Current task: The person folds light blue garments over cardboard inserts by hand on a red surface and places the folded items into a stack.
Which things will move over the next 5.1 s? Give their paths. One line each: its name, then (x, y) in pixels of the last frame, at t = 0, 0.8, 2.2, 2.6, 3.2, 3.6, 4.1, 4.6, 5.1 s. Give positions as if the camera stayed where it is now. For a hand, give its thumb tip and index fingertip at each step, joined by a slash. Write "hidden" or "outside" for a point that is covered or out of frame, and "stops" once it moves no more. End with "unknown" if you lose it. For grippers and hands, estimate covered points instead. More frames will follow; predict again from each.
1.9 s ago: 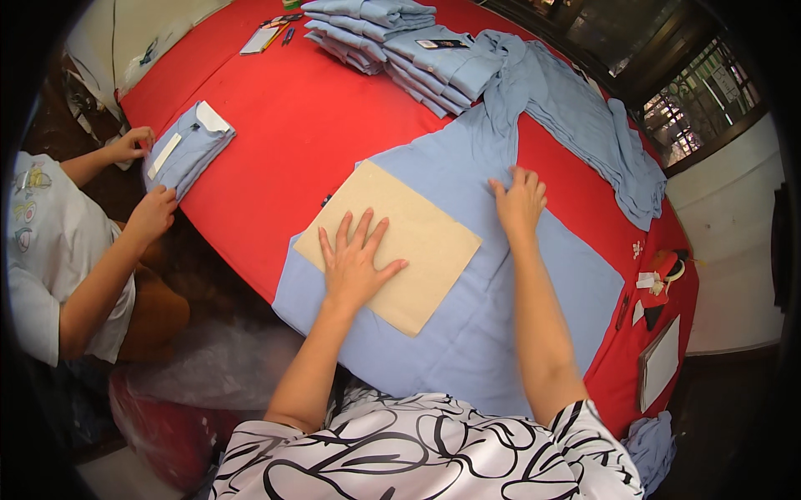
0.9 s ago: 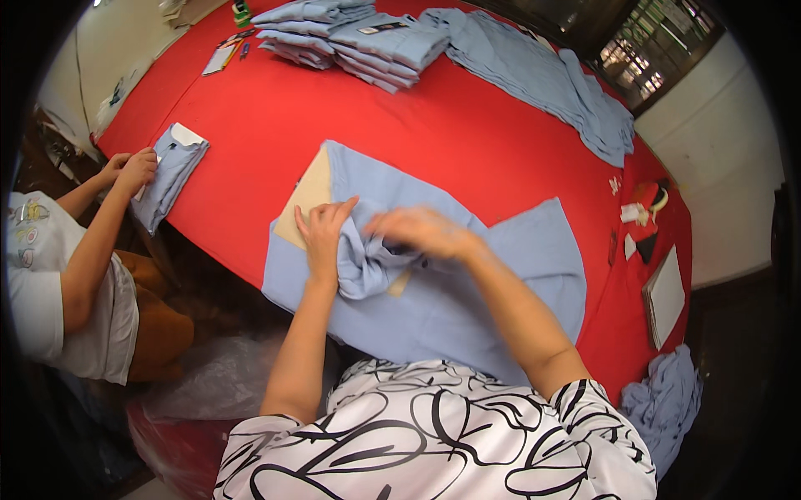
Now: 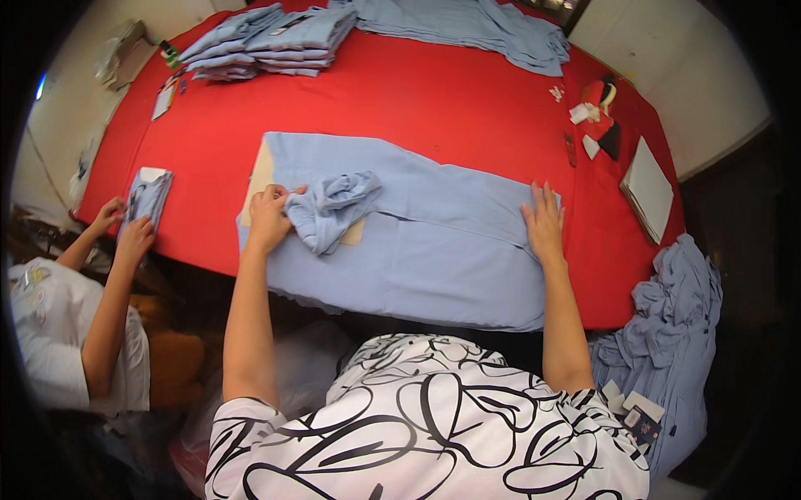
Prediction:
light blue shirt: (400, 237) (366, 228) (399, 231) (386, 226) (380, 207) (397, 208) (407, 196) (417, 201) (420, 202)
left hand: (295, 212)/(303, 189) (303, 217)/(306, 196) (298, 225)/(283, 201) (288, 213)/(285, 203) (284, 190)/(282, 194) (293, 185)/(289, 182) (272, 170)/(270, 170) (275, 169)/(273, 161) (263, 189)/(279, 161)
right hand: (528, 206)/(539, 183) (309, 326)/(292, 326) (485, 199)/(485, 180) (351, 284)/(336, 269) (380, 194)/(390, 182) (498, 333)/(503, 321) (550, 199)/(553, 191) (577, 197)/(574, 191) (565, 256)/(564, 256)

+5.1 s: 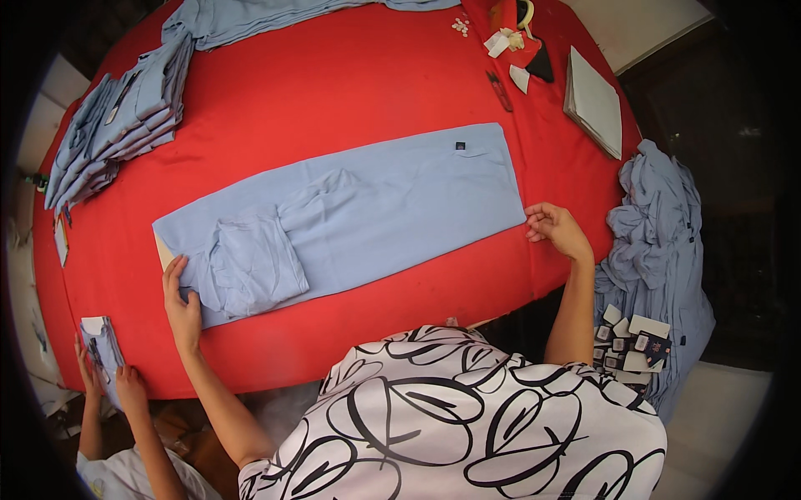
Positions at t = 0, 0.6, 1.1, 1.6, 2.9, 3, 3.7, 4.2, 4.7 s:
light blue shirt: (350, 219) (334, 222) (312, 238) (283, 228) (333, 219) (331, 219) (293, 239) (288, 238) (217, 259)
tan cardboard insert: (164, 252) (164, 252) (164, 252) (164, 252) (164, 252) (164, 252) (164, 252) (164, 252) (192, 257)
left hand: (189, 296)/(186, 258) (190, 292)/(183, 254) (193, 279)/(188, 248) (201, 261)/(190, 250) (363, 237)/(351, 199) (369, 237)/(351, 199) (278, 232)/(280, 209) (387, 239)/(370, 211) (167, 271)/(159, 265)
right hand: (530, 217)/(528, 216) (587, 264)/(600, 265) (238, 233)/(227, 213) (293, 91)/(294, 80) (495, 188)/(517, 172) (495, 189)/(514, 172) (395, 217)/(383, 200) (411, 194)/(410, 192) (405, 183)/(381, 176)

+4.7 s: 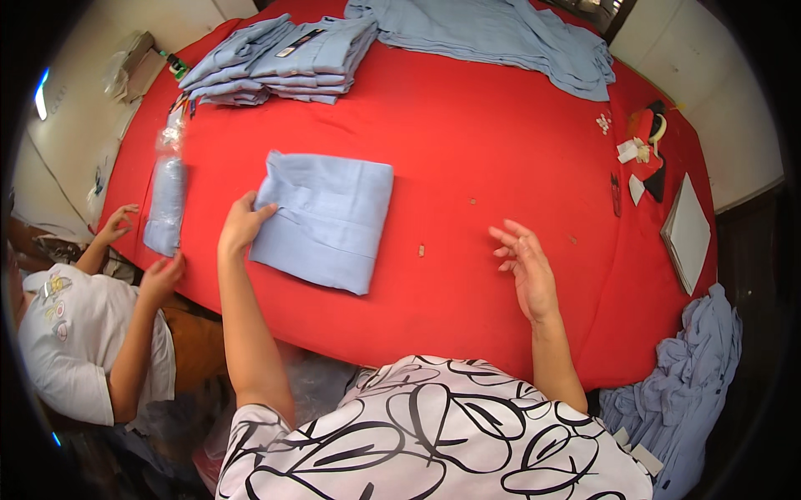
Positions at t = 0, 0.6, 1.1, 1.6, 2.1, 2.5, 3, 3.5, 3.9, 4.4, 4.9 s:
light blue shirt: (325, 221) (406, 236) (452, 232) (458, 249) (454, 253) (455, 259) (454, 264) (451, 300) (452, 256) (406, 150) (329, 53)
tan cardboard insert: (304, 213) (337, 232) (387, 289) (437, 323) (432, 326) (434, 334) (450, 296) (475, 228) (471, 181) (411, 76) (349, 22)
left hand: (278, 205)/(271, 196) (360, 249)/(349, 256) (383, 269)/(372, 264) (396, 294)/(389, 283) (395, 296)/(384, 294) (399, 302)/(381, 300) (397, 305)/(384, 282) (392, 196)/(393, 192) (413, 177)/(410, 167) (357, 125)/(365, 83) (345, 25)/(316, 24)
right hand: (519, 238)/(501, 224) (429, 210)/(440, 177) (403, 297)/(392, 268) (504, 319)/(504, 311) (493, 312)/(500, 316) (485, 318)/(500, 325) (482, 328)/(502, 325) (565, 241)/(563, 223) (516, 219)/(520, 194) (479, 146)/(472, 101) (358, 36)/(363, 18)

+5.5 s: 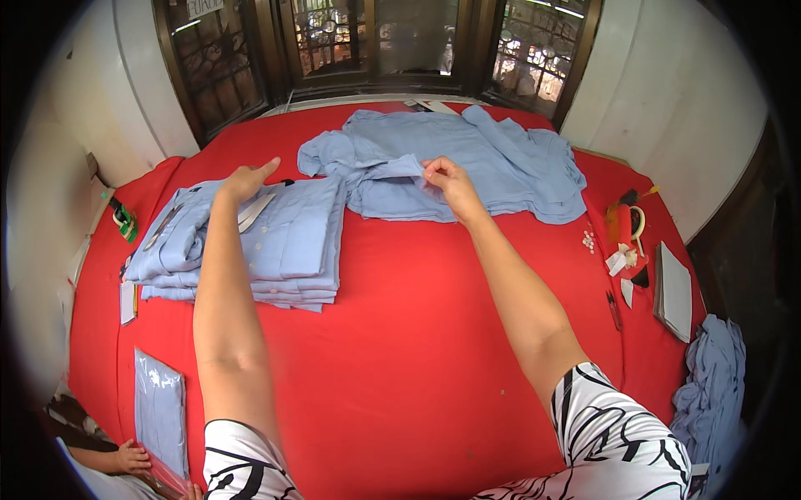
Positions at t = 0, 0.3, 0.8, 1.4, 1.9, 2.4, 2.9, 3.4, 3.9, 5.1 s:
light blue shirt: (394, 169) (491, 296) (550, 405) (541, 428) (553, 429) (586, 459) outside (496, 406) (475, 417) (457, 408)
light blue shirt: (482, 160) (482, 160) (482, 160) (465, 223) (503, 160) (463, 179) stops
left hand: (278, 159)/(257, 166) (377, 218)/(375, 188) (485, 362)/(468, 336) outside outside (551, 459)/(555, 434) (578, 456)/(582, 448) (256, 311)/(205, 224) (380, 496)/(351, 495) (373, 395)/(361, 376)
right hand: (424, 176)/(423, 181) (538, 347)/(544, 348) (592, 482)/(594, 478) (564, 303)/(559, 292) (593, 186)/(595, 175) (653, 481)/(651, 480) unknown

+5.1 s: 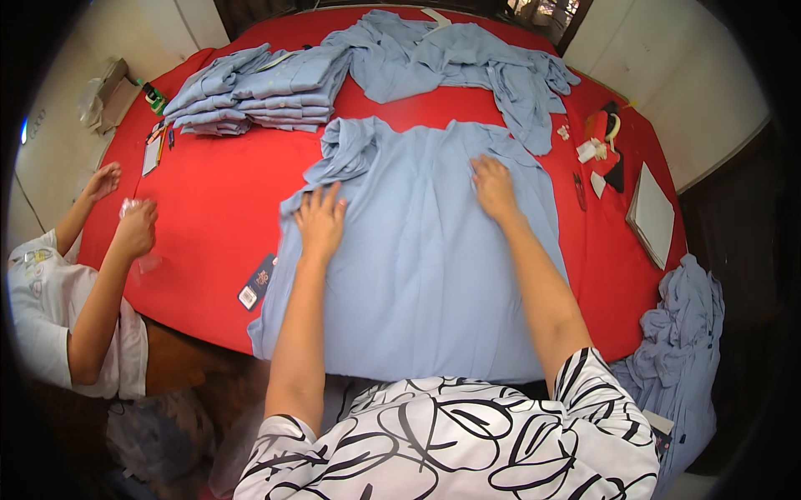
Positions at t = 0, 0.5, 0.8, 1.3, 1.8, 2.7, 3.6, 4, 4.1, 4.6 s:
light blue shirt: (419, 256) (410, 246) (402, 251) (424, 267) (431, 267) (435, 246) (395, 248) (390, 261) (390, 261) (404, 242)
tan cardboard insert: (652, 214) (652, 214) (652, 214) (652, 214) (652, 214) (676, 211) (273, 276) (244, 287) (244, 289) (227, 282)
left hand: (339, 204)/(333, 191) (289, 169)/(276, 151) (271, 279)/(264, 256) (249, 348)/(237, 349) (231, 339)/(221, 328) (272, 295)/(254, 276) (243, 314)/(236, 307) (298, 280)/(278, 261) (308, 278)/(281, 257) (313, 278)/(281, 257)
right hand: (479, 176)/(480, 159) (521, 149)/(529, 132) (535, 255)/(547, 234) (563, 355)/(580, 352) (560, 372)/(573, 366) (655, 199)/(658, 198) (340, 208)/(328, 201) (337, 212)/(326, 206) (338, 214)/(325, 206) (347, 140)/(342, 118)

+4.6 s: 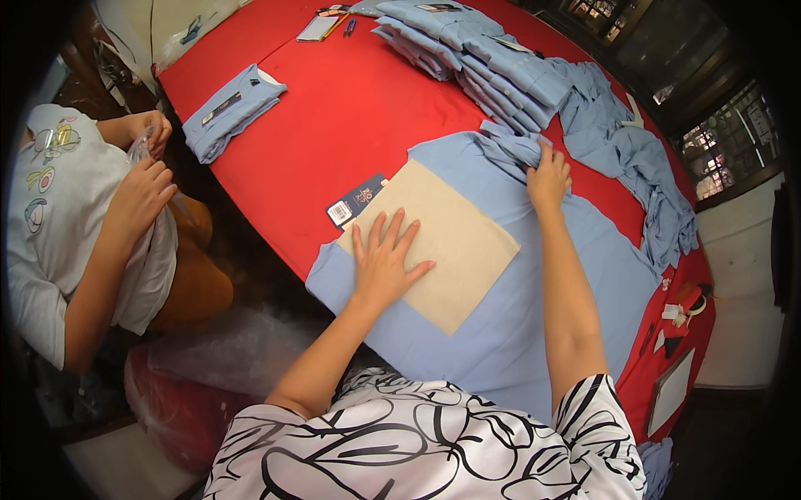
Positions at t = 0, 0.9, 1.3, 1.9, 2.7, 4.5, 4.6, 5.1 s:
light blue shirt: (519, 287) (491, 322) (490, 324) (495, 340) (478, 338) (490, 334) stops
left hand: (430, 264)/(415, 223) (388, 258)/(418, 230) (402, 263)/(421, 248) (389, 245)/(395, 222) (376, 252)/(406, 236) (404, 214)/(393, 230) (400, 191)/(391, 215) (376, 231)/(392, 213)
right hand: (532, 167)/(541, 146) (472, 269)/(465, 253) (620, 348)/(622, 335) (608, 380)/(614, 369) (494, 362)/(510, 341) (420, 351)/(419, 344) (515, 245)/(518, 240) (491, 437)/(500, 433)

